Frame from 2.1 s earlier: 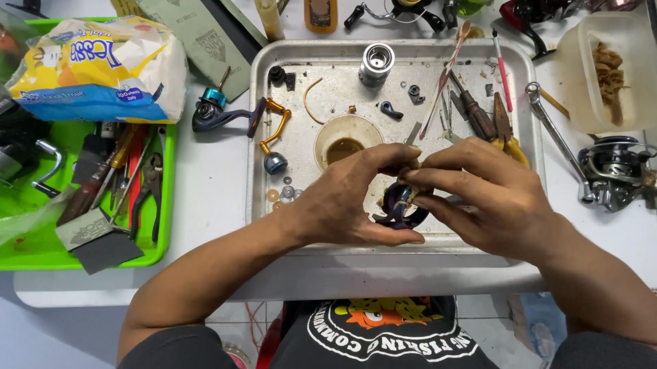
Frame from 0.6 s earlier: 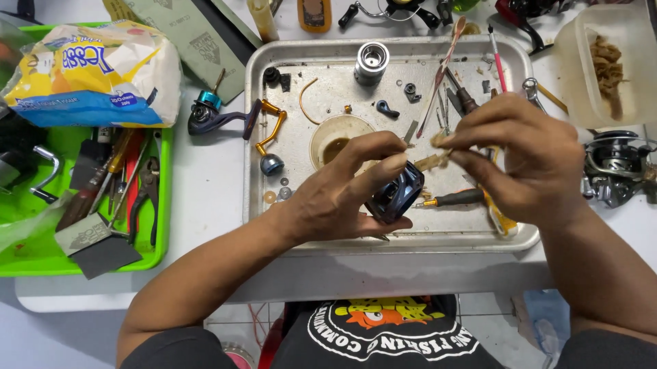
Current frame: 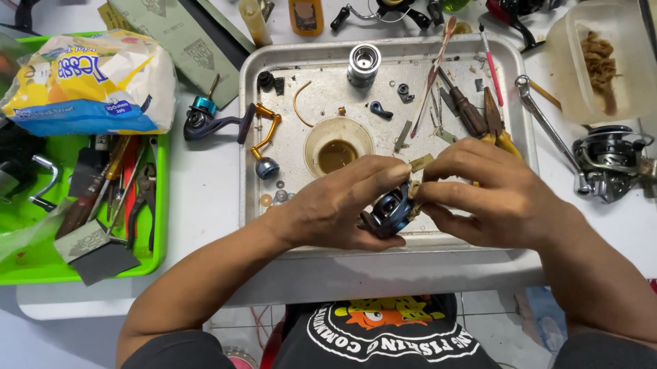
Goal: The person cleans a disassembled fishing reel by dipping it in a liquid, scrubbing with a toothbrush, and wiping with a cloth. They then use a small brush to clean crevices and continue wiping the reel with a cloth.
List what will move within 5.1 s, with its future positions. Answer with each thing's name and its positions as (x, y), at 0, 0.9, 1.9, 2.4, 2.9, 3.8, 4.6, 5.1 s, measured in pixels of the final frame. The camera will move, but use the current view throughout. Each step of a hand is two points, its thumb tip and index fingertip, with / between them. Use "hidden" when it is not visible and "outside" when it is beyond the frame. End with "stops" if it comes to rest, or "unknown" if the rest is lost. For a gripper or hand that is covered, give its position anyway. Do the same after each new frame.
dark blue reel rotor: (390, 211) (391, 216) (394, 167) (390, 178) (388, 175) (383, 173) stops
crumpled brown-stained cloth: (415, 194) (418, 176) (429, 171) (435, 168) (446, 179) (435, 182) (430, 174) (428, 171)
left hand: (401, 243)/(406, 171) (394, 255)/(410, 157) (407, 204)/(389, 121) (385, 202)/(400, 123) (386, 192)/(393, 130) (397, 194)/(387, 139) (403, 198)/(373, 130) (402, 196)/(376, 130)
right hand: (418, 207)/(418, 189) (427, 178)/(422, 176) (410, 192)/(423, 154) (442, 178)/(438, 163) (454, 189)/(452, 170) (430, 183)/(434, 168) (425, 173)/(431, 156) (426, 169)/(431, 160)

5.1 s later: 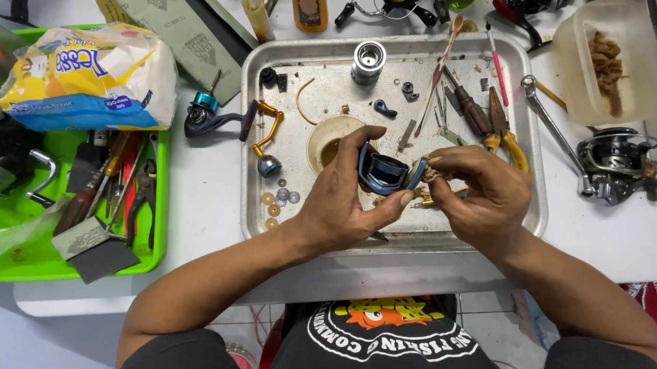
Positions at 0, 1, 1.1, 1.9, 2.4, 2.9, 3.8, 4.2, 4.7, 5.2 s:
dark blue reel rotor: (388, 172) (387, 176) (388, 176) (386, 189) (396, 198) (393, 200) (387, 186) (389, 180) (393, 176) (401, 181)
crumpled brown-stained cloth: (432, 173) (426, 185) (426, 186) (416, 202) (441, 186) (435, 195) (469, 159) (451, 153) (447, 141) (453, 146)
left hand: (406, 198)/(380, 131) (407, 199)/(384, 141) (406, 200)/(383, 141) (402, 203)/(385, 167) (413, 221)/(387, 165) (397, 217)/(399, 174) (375, 165)/(396, 172) (381, 191)/(389, 148) (400, 204)/(404, 143) (396, 202)/(407, 155)
right hand: (430, 171)/(435, 162) (425, 179)/(432, 173) (425, 181)/(432, 173) (413, 200)/(428, 199) (432, 190)/(451, 190) (420, 205)/(437, 197) (458, 152)/(472, 148) (444, 144)/(446, 141) (442, 137)/(444, 126) (448, 143)/(449, 134)

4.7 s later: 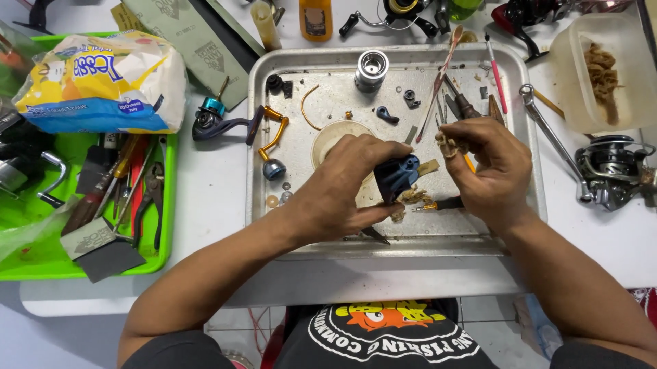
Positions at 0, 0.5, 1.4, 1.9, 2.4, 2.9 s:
dark blue reel rotor: (396, 177) (403, 183) (401, 178) (381, 141) (416, 180) (424, 184)
crumpled brown-stained cloth: (449, 145) (455, 149) (436, 170) (424, 170) (424, 170) hidden
left hand: (403, 205)/(407, 146) (399, 204)/(409, 157) (392, 194)/(404, 153) (388, 178)/(375, 113) (398, 174)/(405, 177) (399, 177)/(412, 201)
right hand: (443, 141)/(446, 131) (450, 146)/(451, 138) (437, 174)/(442, 164) (428, 174)/(417, 164) (435, 190)/(435, 180) (450, 199)/(428, 149)

